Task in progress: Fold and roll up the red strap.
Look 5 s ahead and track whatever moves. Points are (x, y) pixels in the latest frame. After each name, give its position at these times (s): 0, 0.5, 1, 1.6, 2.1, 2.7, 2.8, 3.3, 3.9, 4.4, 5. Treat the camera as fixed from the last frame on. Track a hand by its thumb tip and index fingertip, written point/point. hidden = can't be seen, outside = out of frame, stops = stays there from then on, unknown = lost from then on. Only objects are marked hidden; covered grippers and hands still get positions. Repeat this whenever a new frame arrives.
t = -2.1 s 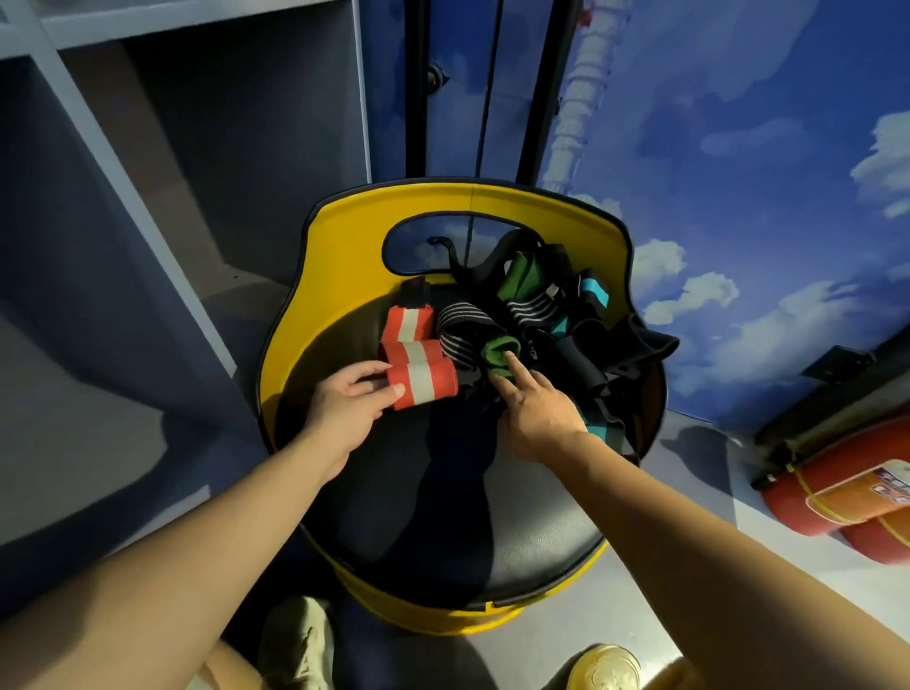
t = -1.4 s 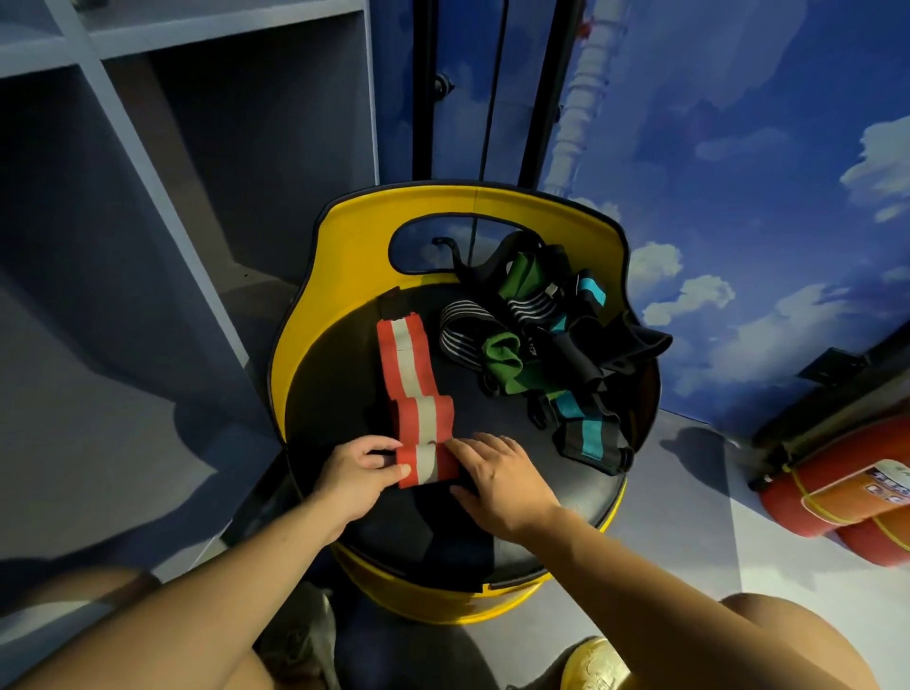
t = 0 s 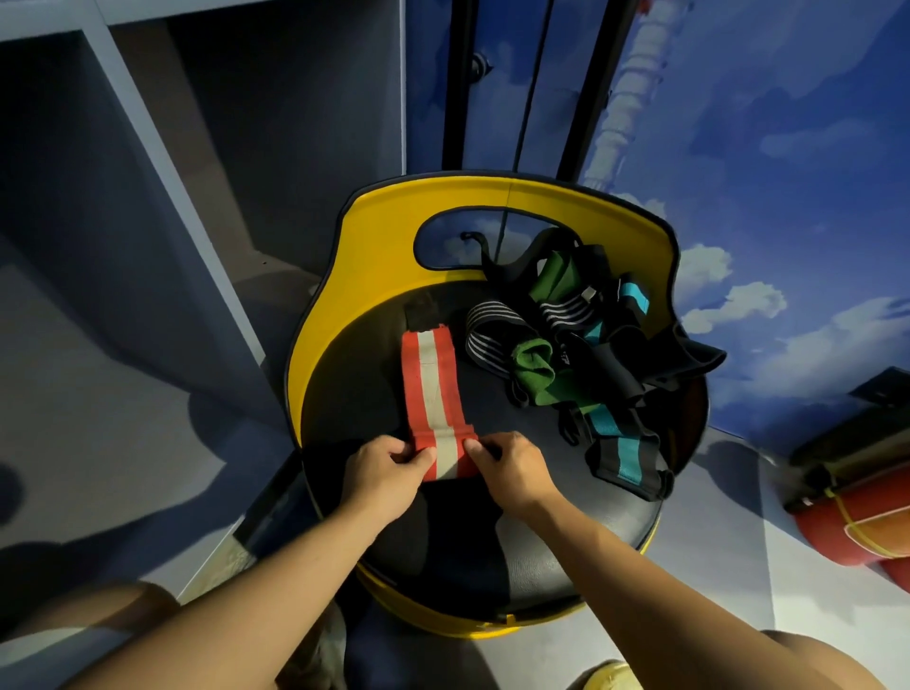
red strap with white stripe: (434, 398) (436, 397) (440, 400) (441, 402) (441, 388) (446, 402) (448, 405) (448, 396) (448, 414) stops
left hand: (428, 446)/(408, 443) (421, 460)/(424, 432) (424, 429)/(413, 433) (420, 463)/(416, 430) (422, 410)/(416, 421) (425, 448)/(422, 420) (423, 450)/(425, 433) (424, 405)/(418, 400) (429, 432)/(427, 424) (426, 406)/(427, 395) (438, 399)/(423, 401)
right hand: (467, 441)/(470, 453) (471, 470)/(470, 436) (466, 435)/(467, 438) (480, 473)/(479, 444) (466, 416)/(478, 423) (474, 451)/(480, 425) (473, 451)/(477, 434) (471, 406)/(480, 414) (476, 432)/(472, 436) (476, 402)/(476, 397) (471, 396)/(473, 413)

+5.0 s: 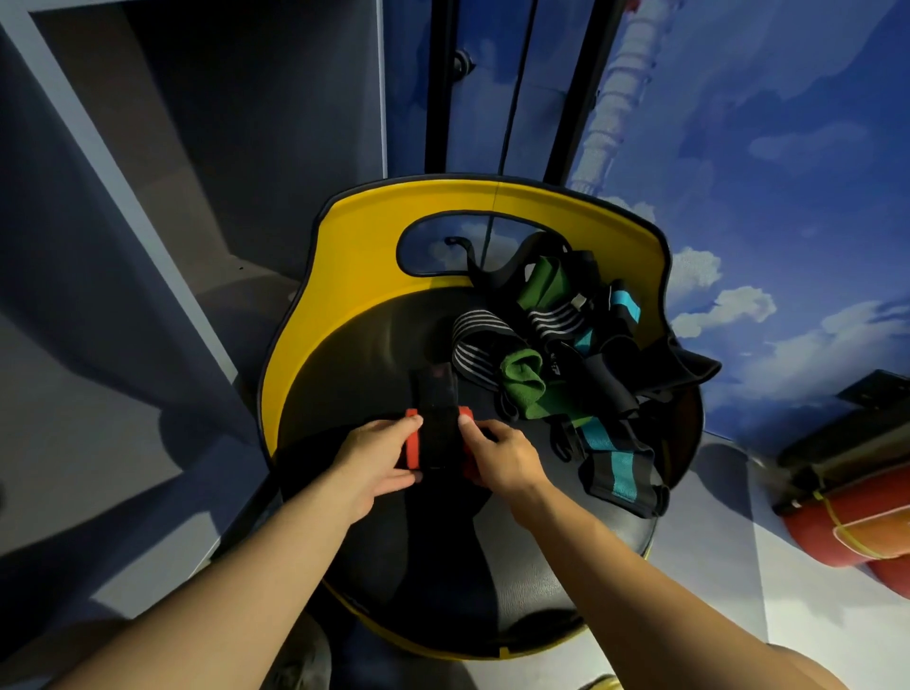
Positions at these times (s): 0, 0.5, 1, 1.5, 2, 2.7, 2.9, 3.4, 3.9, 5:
red strap with white stripe: (439, 434) (464, 387) (482, 384) (493, 396) (487, 394) (449, 361) (450, 355) (457, 344) (493, 361) (475, 390)
left hand: (423, 417)/(408, 418) (440, 391)/(428, 357) (460, 420)/(452, 345) (474, 440)/(474, 366) (467, 423)/(446, 363) (416, 360)/(411, 340) (419, 358)/(418, 350) (428, 352)/(437, 353) (466, 380)/(468, 332) (465, 402)/(460, 360)
right hand: (458, 413)/(460, 429) (493, 387)/(491, 369) (522, 360)/(512, 341) (520, 337)/(519, 322) (536, 315)/(540, 321) (476, 384)/(496, 370) (474, 375)/(495, 368) (483, 357)/(477, 389) (505, 341)/(474, 349) (519, 332)/(500, 330)

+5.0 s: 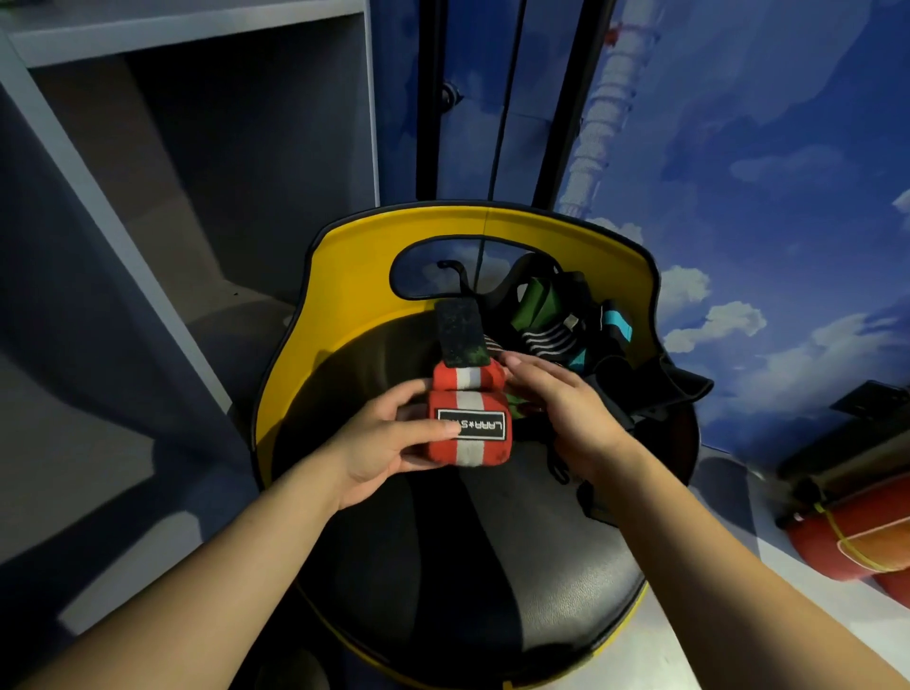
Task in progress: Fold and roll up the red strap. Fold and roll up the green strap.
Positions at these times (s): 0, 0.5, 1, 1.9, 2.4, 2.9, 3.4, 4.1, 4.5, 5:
red strap with white stripe: (469, 417) (477, 436) (443, 390) (468, 391) (466, 394) (466, 389) (455, 374) (429, 387) (373, 357) (359, 352)
left hand: (459, 430)/(454, 386) (471, 447)/(463, 403) (432, 399)/(412, 363) (431, 376)/(446, 381) (466, 406)/(453, 370) (467, 414)/(451, 378) (463, 416)/(434, 362) (403, 417)/(392, 368) (356, 382)/(343, 348) (342, 379)/(326, 346)
right hand: (511, 358)/(493, 356) (504, 352)/(491, 358) (474, 398)/(485, 382) (473, 396)/(469, 382) (468, 388)/(470, 383) (474, 397)/(469, 396) (474, 393)/(472, 396) (432, 422)/(444, 392) (381, 380)/(388, 357) (365, 372)/(372, 357)

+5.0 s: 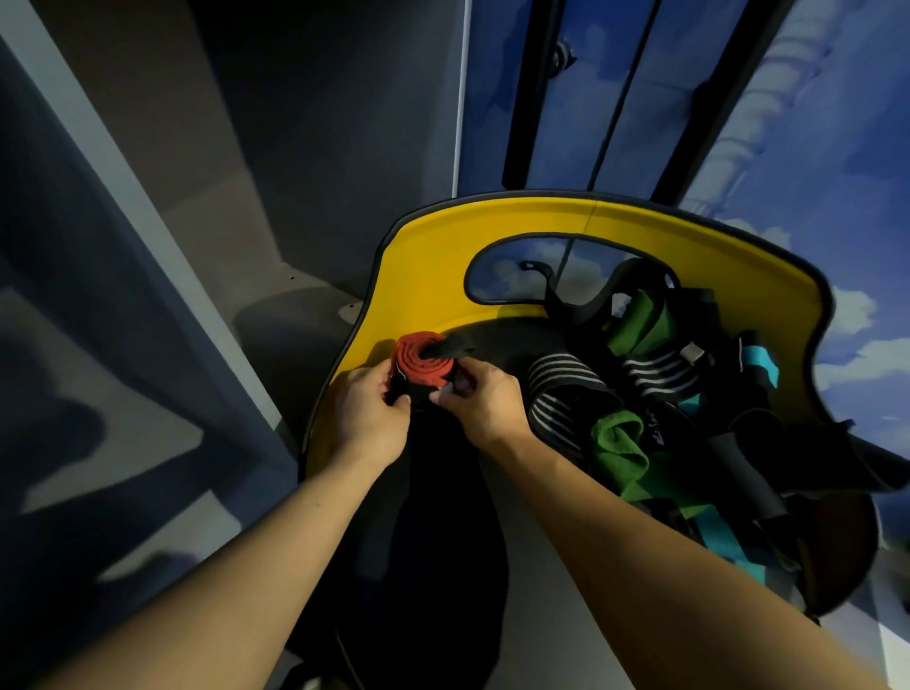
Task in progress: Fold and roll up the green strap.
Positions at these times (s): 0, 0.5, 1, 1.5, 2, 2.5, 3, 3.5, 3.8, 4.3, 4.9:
red strap with white stripe: (424, 364) (426, 374) (434, 382) stops
green XTEP strap: (630, 458) (630, 458) (630, 458) (630, 458) (619, 425) (643, 443) (696, 431) (787, 368) (790, 374) (699, 433) (688, 431)
black strap with thin white stripes: (562, 397) (562, 397) (562, 397) (562, 397) (562, 397) (562, 397) (569, 417) (580, 450) (591, 427) (588, 297) (642, 241)
left hand: (405, 399)/(389, 357) (433, 408)/(419, 385) (564, 476)/(558, 469) (604, 454)/(597, 453) (598, 421)/(581, 416) (595, 359)/(588, 352) (688, 393)/(657, 375) (782, 225)/(770, 213) (852, 251)/(763, 232) (623, 305)/(636, 367) (675, 312)/(686, 278)
right hand: (432, 394)/(441, 376) (490, 417)/(499, 381) (652, 517)/(650, 489) (680, 491)/(674, 478) (636, 456)/(625, 444) (668, 366)/(660, 358) (754, 299)/(722, 300) (826, 312)/(756, 316) outside/(755, 310) (709, 334)/(698, 326) (800, 314)/(728, 372)

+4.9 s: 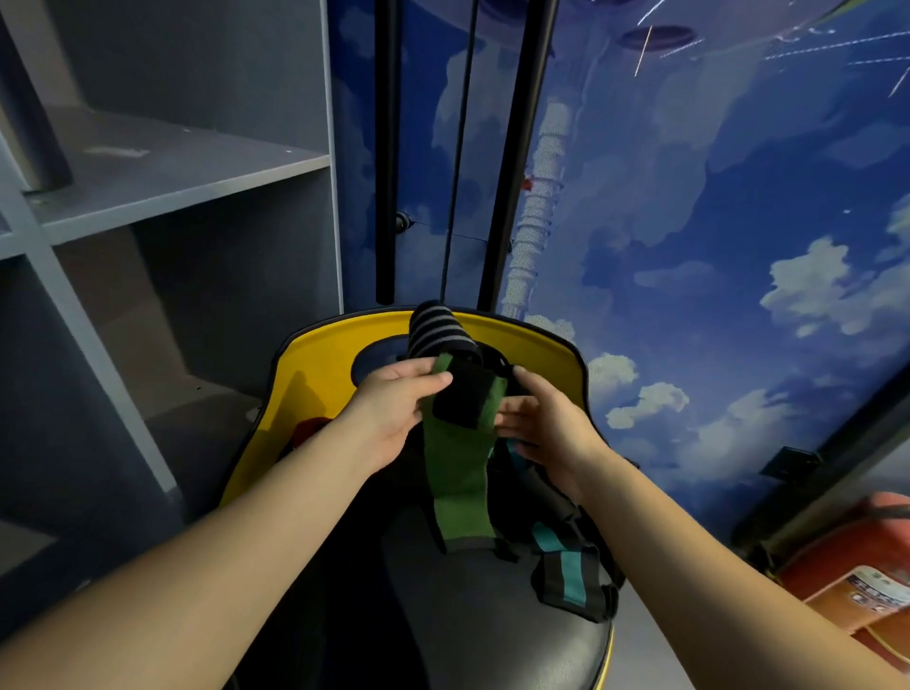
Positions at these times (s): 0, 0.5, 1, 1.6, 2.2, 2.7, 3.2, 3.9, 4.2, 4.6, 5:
green XTEP strap: (461, 448) (458, 459) (465, 470) (477, 456) (484, 433) (467, 428) (522, 424) (452, 412) (462, 425) (473, 429) (466, 429)
black strap with thin white stripes: (437, 341) (406, 372) (406, 481) (381, 466) (386, 595) stops
left hand: (449, 381)/(455, 361) (440, 408)/(439, 403) (443, 393)/(437, 385) (356, 383)/(357, 380) (408, 403)/(423, 409) (432, 335)/(443, 335) (472, 256)/(462, 260) (469, 245)/(486, 247) (503, 303)/(499, 295) (495, 316)/(498, 299) (467, 295)/(513, 280)
right hand: (510, 375)/(488, 412) (483, 372)/(480, 375) (474, 396)/(471, 408) (513, 399)/(508, 398) (502, 378)/(501, 379) (486, 393)/(482, 393) (546, 270)/(544, 275) (614, 238)/(574, 266) (560, 252)/(558, 280) (569, 269)/(581, 255) (563, 300)/(555, 277)

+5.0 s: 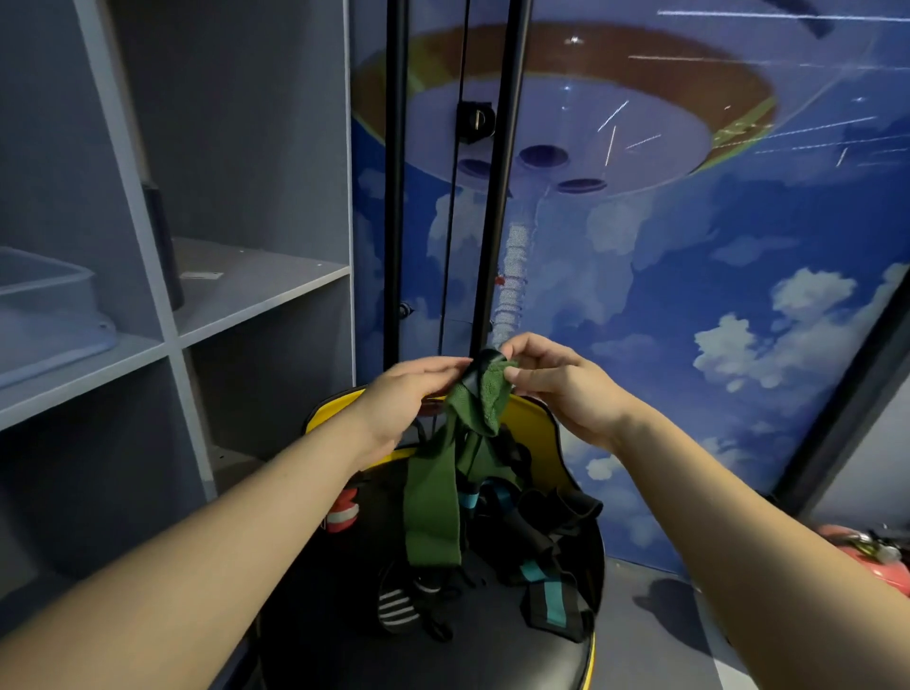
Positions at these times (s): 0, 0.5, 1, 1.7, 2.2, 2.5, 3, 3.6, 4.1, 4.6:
green XTEP strap: (449, 452) (453, 450) (455, 450) (455, 439) (465, 469) (469, 448) (477, 457) (475, 506) (450, 517) (441, 523)
left hand: (450, 373)/(477, 364) (460, 389)/(459, 384) (457, 391)/(459, 368) (448, 394)/(454, 378) (459, 372)/(459, 359) (465, 356)/(469, 348) (466, 293)/(475, 286) (465, 324)/(475, 323) (445, 403)/(446, 401) (429, 431)/(430, 429)
right hand: (503, 376)/(497, 363) (514, 362)/(506, 353) (468, 394)/(477, 367) (537, 333)/(533, 344) (521, 314)/(509, 319) (510, 298)/(495, 300) (502, 292)/(493, 305) (496, 315)/(492, 334) (461, 398)/(456, 406) (481, 435)/(480, 438)

